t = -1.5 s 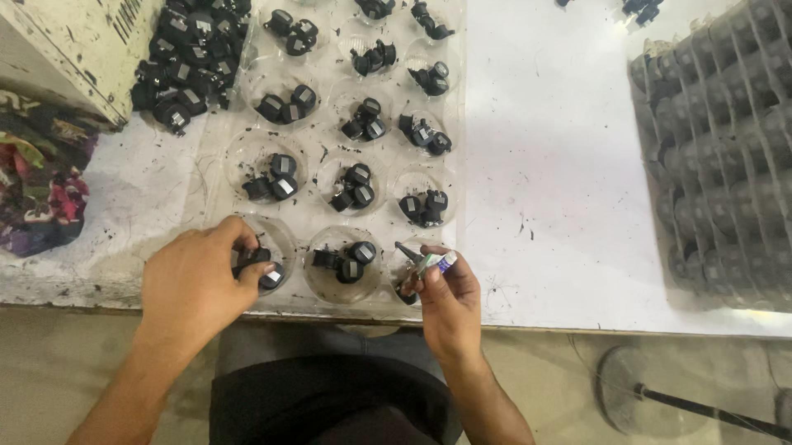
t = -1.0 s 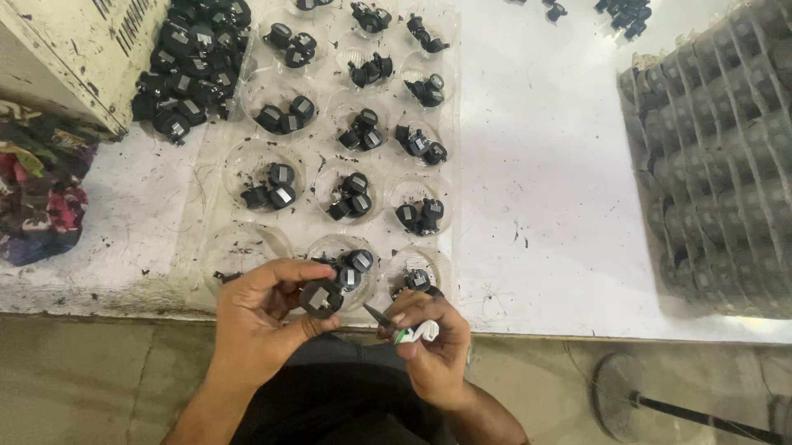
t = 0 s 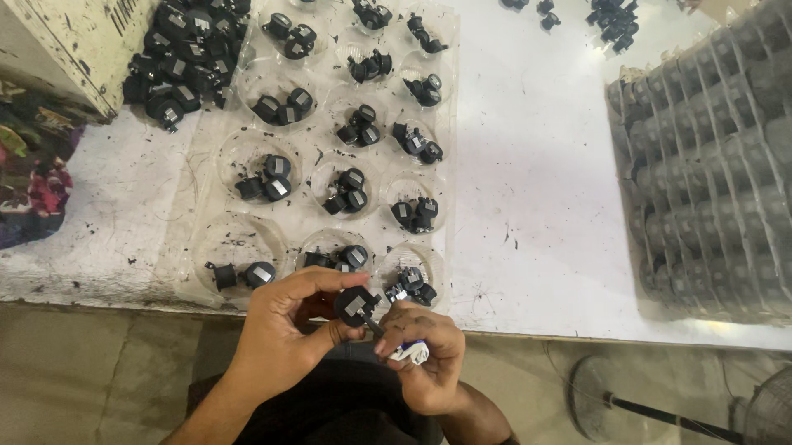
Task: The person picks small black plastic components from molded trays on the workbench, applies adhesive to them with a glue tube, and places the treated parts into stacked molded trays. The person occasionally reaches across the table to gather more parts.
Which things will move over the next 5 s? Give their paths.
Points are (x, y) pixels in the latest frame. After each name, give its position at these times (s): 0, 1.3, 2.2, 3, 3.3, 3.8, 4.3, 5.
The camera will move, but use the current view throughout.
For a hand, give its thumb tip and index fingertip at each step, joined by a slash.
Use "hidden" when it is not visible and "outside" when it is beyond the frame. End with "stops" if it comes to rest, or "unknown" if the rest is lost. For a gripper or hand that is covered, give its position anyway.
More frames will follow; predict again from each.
glue tube: (410, 352) (459, 259) (439, 277) (442, 259) (422, 267) (414, 266) (420, 292) (419, 330)
dark glue nozzle: (375, 329) (421, 237) (406, 251) (410, 242) (391, 251) (384, 249) (391, 267) (384, 306)
black plastic component: (355, 305) (396, 249) (392, 249) (250, 208) (235, 230) (230, 224) stops
black plastic component: (223, 276) (223, 276) (223, 276) (223, 276) (223, 276) (228, 276) (306, 256) (363, 283)
left hand: (355, 328)/(366, 279) (376, 253)/(400, 229) (360, 250)/(402, 241) (233, 228)/(253, 199) (212, 224)/(238, 223) (225, 288)/(222, 262) (306, 281)/(297, 234) (359, 304)/(367, 257)
right hand: (392, 347)/(391, 352) (443, 263)/(435, 252) (419, 273)/(415, 274) (430, 262)/(422, 250) (410, 270)/(403, 259) (399, 270)/(396, 255) (398, 299)/(413, 282) (396, 337)/(409, 319)

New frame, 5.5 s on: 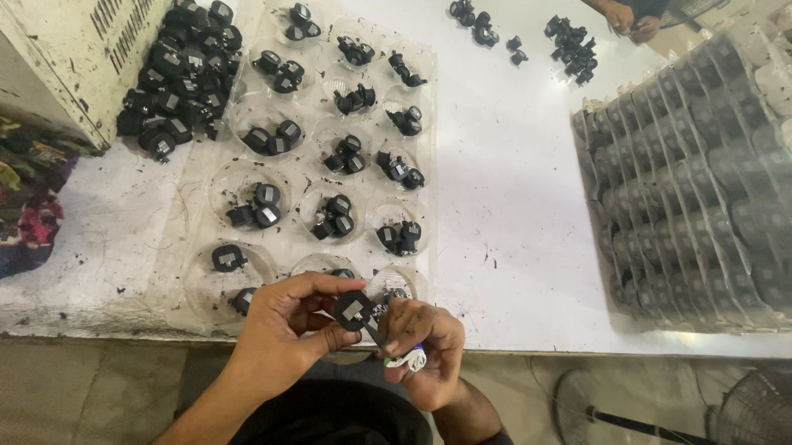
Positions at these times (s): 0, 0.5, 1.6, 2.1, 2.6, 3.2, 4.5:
glue tube: (406, 360) (403, 356) (405, 351) (409, 320) (405, 301) (407, 299) (393, 354)
dark glue nozzle: (375, 335) (375, 334) (371, 324) (373, 301) (374, 280) (380, 289) (362, 328)
black plastic component: (353, 310) (349, 310) (352, 327) (297, 293) (205, 292) hidden (206, 293)
black plastic component: (245, 300) (245, 300) (245, 300) (245, 300) (245, 300) (250, 302) (342, 304)
left hand: (351, 335)/(358, 288) (357, 334)/(361, 290) (337, 334)/(359, 313) (302, 315)/(297, 273) (216, 312)/(187, 294) (245, 316)/(248, 290) (336, 325)/(349, 279)
right hand: (390, 370)/(399, 353) (385, 367)/(394, 348) (390, 341)/(387, 350) (396, 324)/(384, 317) (398, 304)/(384, 294) (394, 306)/(390, 289) (385, 352)/(374, 343)

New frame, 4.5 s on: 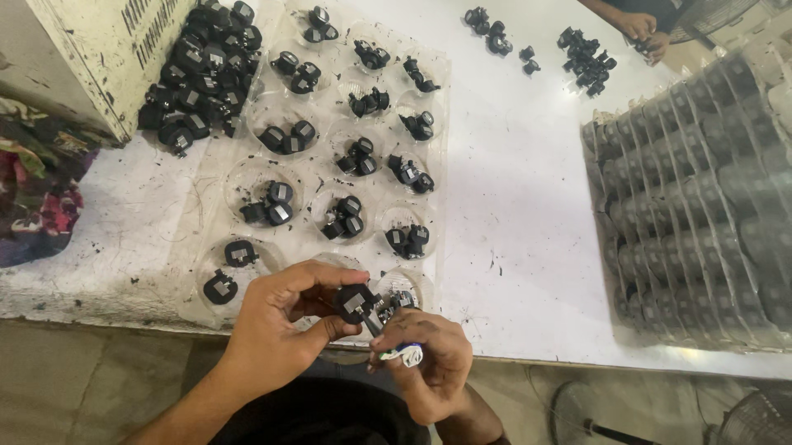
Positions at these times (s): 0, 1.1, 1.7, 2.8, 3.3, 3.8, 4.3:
glue tube: (402, 355) (401, 362) (419, 347) (404, 353) (430, 299) (423, 291) (432, 294)
dark glue nozzle: (372, 328) (372, 332) (383, 321) (371, 323) (398, 284) (399, 272) (402, 279)
black plastic component: (354, 303) (352, 304) (360, 320) (352, 327) (262, 281) (260, 291) (260, 291)
left hand: (346, 324)/(361, 278) (354, 328)/(359, 283) (350, 335)/(368, 302) (333, 324)/(364, 310) (251, 302)/(258, 265) (261, 274)/(259, 233) (265, 224)/(247, 198)
right hand: (395, 352)/(384, 343) (380, 357)/(390, 356) (405, 340)/(393, 346) (392, 343)/(388, 350) (421, 303)/(407, 297) (412, 294)/(417, 281) (422, 300)/(413, 279)

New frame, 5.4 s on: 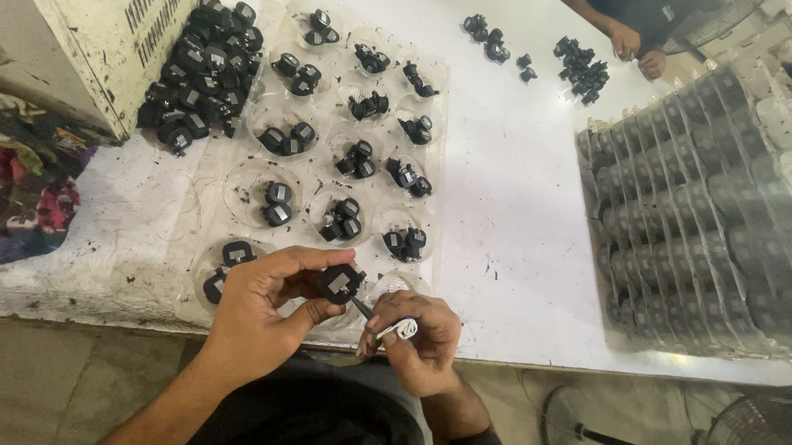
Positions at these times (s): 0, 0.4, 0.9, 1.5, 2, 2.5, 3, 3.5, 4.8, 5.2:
glue tube: (398, 329) (393, 328) (394, 338) (392, 342) (421, 321) (413, 289) (410, 301) (406, 306) (423, 287) (445, 285)
dark glue nozzle: (364, 309) (361, 307) (363, 312) (361, 314) (384, 301) (380, 269) (379, 275) (376, 283) (394, 270) (416, 264)
black plastic component: (339, 283) (343, 286) (341, 288) (339, 288) (361, 302) (361, 277) (365, 279) (358, 284) hidden (241, 186)
black plastic component: (278, 193) (278, 193) (278, 193) (278, 193) (278, 193) (278, 193) (278, 193) (278, 193) hidden (311, 220)
left hand: (335, 306)/(350, 258) (334, 309)/(352, 262) (338, 313)/(350, 264) (343, 315)/(353, 267) (347, 310)/(366, 283) (345, 278)/(363, 262) (346, 279)/(370, 268) (343, 279)/(372, 274) (286, 192)/(284, 183) (339, 243)/(330, 217)
right hand: (388, 330)/(375, 325) (384, 329)/(375, 325) (387, 339)/(372, 331) (388, 341)/(376, 330) (411, 321)/(401, 309) (402, 288)/(397, 281) (401, 295)/(393, 294) (401, 306)/(390, 302) (416, 292)/(409, 279) (437, 285)/(425, 278)

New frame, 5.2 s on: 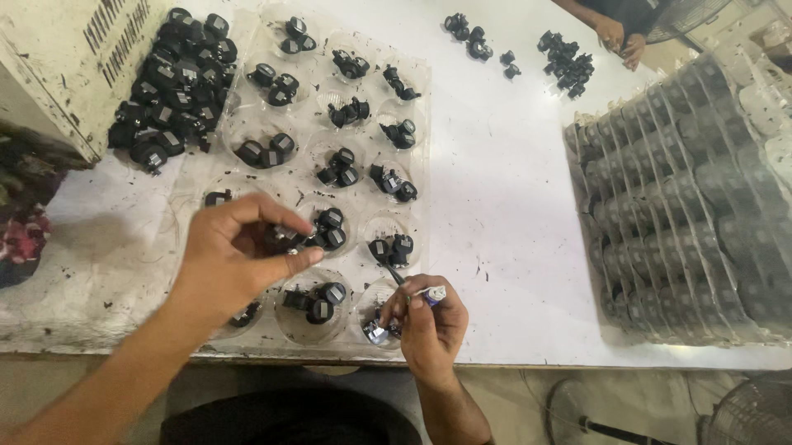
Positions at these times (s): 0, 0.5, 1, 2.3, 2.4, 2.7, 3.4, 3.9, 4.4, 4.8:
glue tube: (427, 295) (404, 337) (398, 321) (425, 360) (421, 355) (414, 353) (410, 350) (403, 335) (398, 367) (381, 362)
dark glue nozzle: (396, 276) (367, 313) (364, 299) (387, 332) (383, 331) (380, 324) (377, 319) (372, 314) (363, 335) (352, 331)
black plastic component: (282, 239) (343, 295) (347, 279) (369, 312) (368, 314) (364, 317) (360, 316) (356, 313) stops
left hand: (315, 259)/(304, 233) (340, 321)/(348, 271) (332, 306)/(357, 252) (358, 330)/(374, 291) (359, 330)/(376, 294) (353, 333)/(371, 303) (348, 324)/(372, 307) (342, 316)/(368, 301) (360, 341)/(362, 290) (355, 339)/(357, 292)
right hand: (418, 296)/(406, 289) (395, 335)/(377, 332) (392, 325)/(374, 326) (410, 352)/(395, 354) (407, 352)/(391, 350) (400, 342)/(386, 354) (402, 351)/(385, 354) (407, 344)/(385, 337) (394, 368)/(371, 370) (385, 362)/(359, 359)

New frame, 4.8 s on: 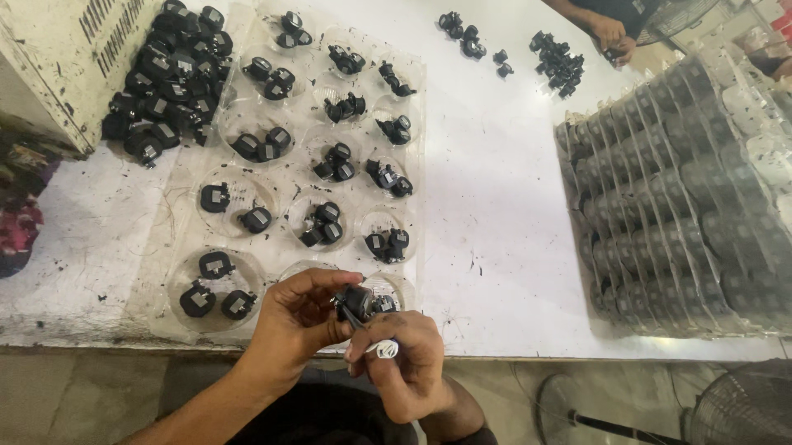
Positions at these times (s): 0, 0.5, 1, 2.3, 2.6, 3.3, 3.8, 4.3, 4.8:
glue tube: (382, 350) (378, 360) (421, 328) (154, 417) outside outside outside (17, 363) (77, 434)
dark glue nozzle: (353, 320) (353, 324) (401, 291) outside outside outside outside outside outside
black plastic component: (354, 303) (354, 309) (259, 193) (250, 196) (250, 196) (250, 196) hidden hidden hidden
left hand: (355, 329)/(357, 283) (353, 330)/(355, 288) (267, 217)/(257, 184) outside/(121, 436) outside outside outside outside outside
right hand: (385, 350)/(361, 347) (382, 362)/(359, 353) (405, 336)/(398, 314) (157, 437)/(156, 392) outside outside outside outside (57, 422)/(68, 410)

